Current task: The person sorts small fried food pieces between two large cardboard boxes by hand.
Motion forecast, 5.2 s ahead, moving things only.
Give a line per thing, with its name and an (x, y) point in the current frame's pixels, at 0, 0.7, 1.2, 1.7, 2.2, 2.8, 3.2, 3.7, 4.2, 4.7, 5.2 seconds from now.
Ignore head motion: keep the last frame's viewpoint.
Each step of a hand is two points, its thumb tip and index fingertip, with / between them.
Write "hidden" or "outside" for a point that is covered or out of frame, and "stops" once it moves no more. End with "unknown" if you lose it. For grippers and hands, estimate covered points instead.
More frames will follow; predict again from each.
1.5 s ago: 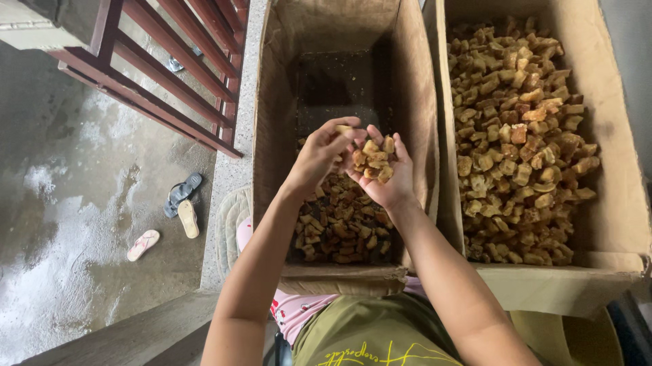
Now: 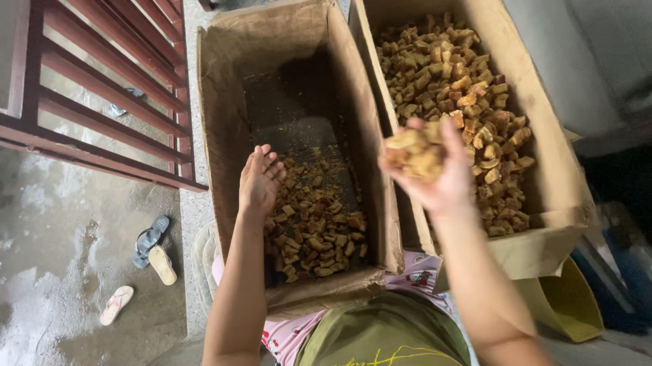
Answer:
handful of golden fried pieces: hidden hidden hidden hidden hidden (334, 166) (333, 159) (342, 159) (336, 158) (333, 165) (346, 160)
left hand: (257, 150)/(267, 149) (263, 161)/(261, 152) (283, 159)/(281, 152) (279, 158)/(280, 145) (282, 165)/(282, 159) (317, 157)/(318, 141) (286, 141)/(284, 133) (269, 167)/(268, 153) (283, 151)/(280, 149) (314, 147)/(304, 141) (278, 156)/(281, 137)
right hand: (447, 113)/(420, 134) (353, 126)/(351, 129) (339, 141)/(332, 146) (349, 138)/(336, 146) (358, 132)/(342, 140) (359, 128)/(318, 129) (334, 141)/(318, 140) (346, 137)/(334, 140) (348, 133)/(329, 135) (347, 136)/(322, 138) (357, 133)/(337, 133)

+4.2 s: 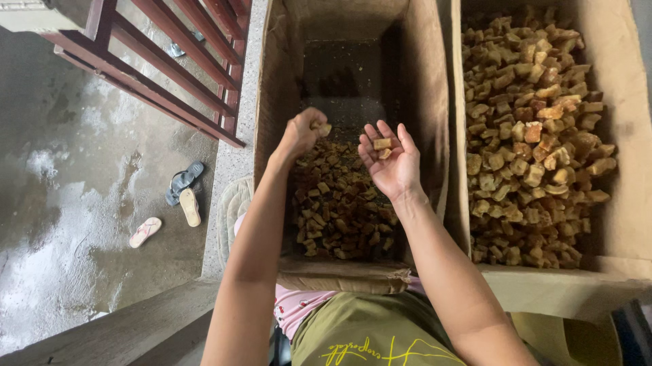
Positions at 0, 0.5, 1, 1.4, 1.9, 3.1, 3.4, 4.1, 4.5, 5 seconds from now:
handful of golden fried pieces: (383, 148) (377, 155) (393, 153) (386, 152) (382, 159) (397, 152) stops
left hand: (327, 130)/(324, 127) (365, 133)/(355, 125) (323, 134)/(329, 115) (309, 163)/(309, 152) (331, 144)/(339, 132) (325, 169)/(329, 154) (326, 153)/(328, 150) (309, 112)/(318, 120) (321, 153)/(318, 143) (332, 146)/(323, 149)
right hand: (402, 125)/(380, 123) (399, 128)/(373, 125) (411, 126)/(390, 123) (409, 128)/(393, 126) (404, 128)/(386, 126) (408, 128)/(405, 125) (414, 129)/(406, 128) (409, 129)/(402, 127) stops

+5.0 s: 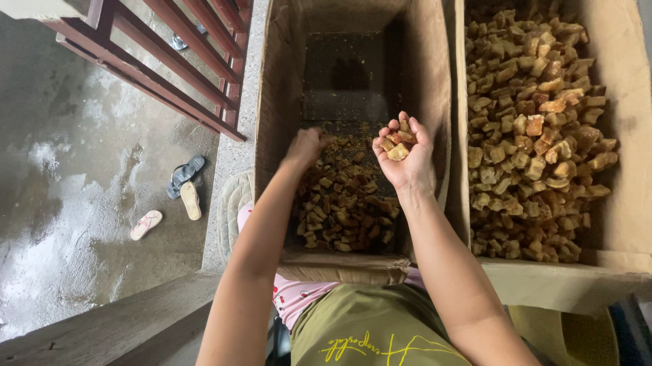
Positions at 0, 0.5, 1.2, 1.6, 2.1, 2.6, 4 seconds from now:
handful of golden fried pieces: (398, 142) (396, 144) (390, 145) (386, 143) (378, 145) (386, 145) (414, 142)
left hand: (334, 136)/(325, 139) (334, 125)/(349, 127) (379, 134)/(382, 113) (367, 109)/(375, 110) (367, 102)/(377, 102) (338, 80)/(371, 80) (347, 142)/(350, 136)
right hand: (411, 119)/(404, 118) (411, 122)/(403, 119) (407, 125)/(380, 107) (409, 125)/(378, 112) (400, 124)/(369, 113) (405, 128)/(382, 119) (437, 126)/(420, 114)

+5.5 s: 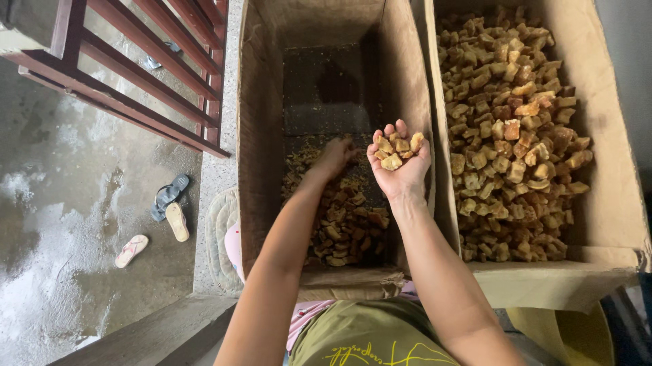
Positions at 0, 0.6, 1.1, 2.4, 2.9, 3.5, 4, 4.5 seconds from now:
handful of golden fried pieces: (396, 149) (395, 151) (371, 155) hidden hidden hidden hidden hidden
small bunch of fried pieces: hidden (331, 133) (356, 111) hidden hidden hidden hidden hidden
small pile of fried pieces and crumbs: (344, 218) (344, 218) (344, 218) (344, 218) (330, 203) (323, 189) (327, 171) (332, 174)
left hand: (357, 151)/(350, 148) (321, 116)/(340, 117) (351, 117)/(359, 113) (361, 154)/(362, 141) (359, 259)/(386, 256) (313, 255)/(321, 250) (328, 202)/(337, 190) (331, 188)/(337, 183)
right hand: (417, 132)/(402, 123) (419, 138)/(400, 125) (395, 140)/(363, 128) (474, 131)/(472, 135) (395, 130)/(389, 130) (395, 130)/(391, 131) (399, 131)/(395, 132) (400, 131)/(398, 132)

